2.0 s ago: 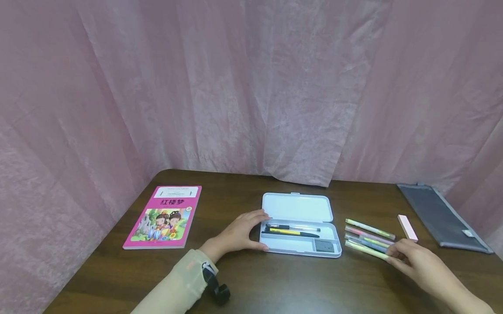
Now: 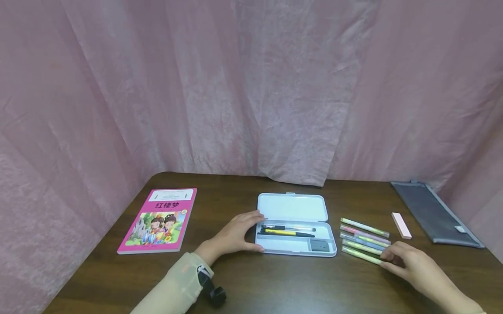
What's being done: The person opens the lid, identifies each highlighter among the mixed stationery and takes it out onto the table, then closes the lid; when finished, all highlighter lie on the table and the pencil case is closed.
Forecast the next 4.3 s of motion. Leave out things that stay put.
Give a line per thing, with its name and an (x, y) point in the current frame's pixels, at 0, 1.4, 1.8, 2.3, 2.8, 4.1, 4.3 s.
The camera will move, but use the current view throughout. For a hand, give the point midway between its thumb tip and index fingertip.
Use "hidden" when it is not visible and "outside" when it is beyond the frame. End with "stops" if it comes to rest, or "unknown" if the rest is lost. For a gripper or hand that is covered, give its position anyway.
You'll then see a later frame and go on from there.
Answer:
left hand: (263, 233) (253, 214) (251, 208) (258, 209) (259, 211) (256, 206) (255, 205)
right hand: (378, 262) (345, 225) (331, 214) (323, 212) (321, 214) (325, 215) (326, 216)

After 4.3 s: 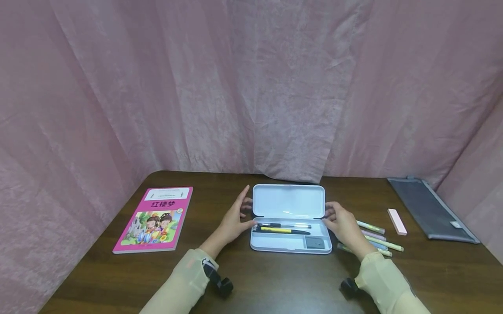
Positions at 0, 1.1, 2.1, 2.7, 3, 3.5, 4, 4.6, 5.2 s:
left hand: (251, 203) (253, 211) (254, 213) (255, 215) (256, 218) (264, 224) (269, 223) (268, 228) (266, 229)
right hand: (321, 213) (322, 215) (319, 195) (318, 202) (319, 208) (319, 218) (317, 225) (314, 230) (311, 232)

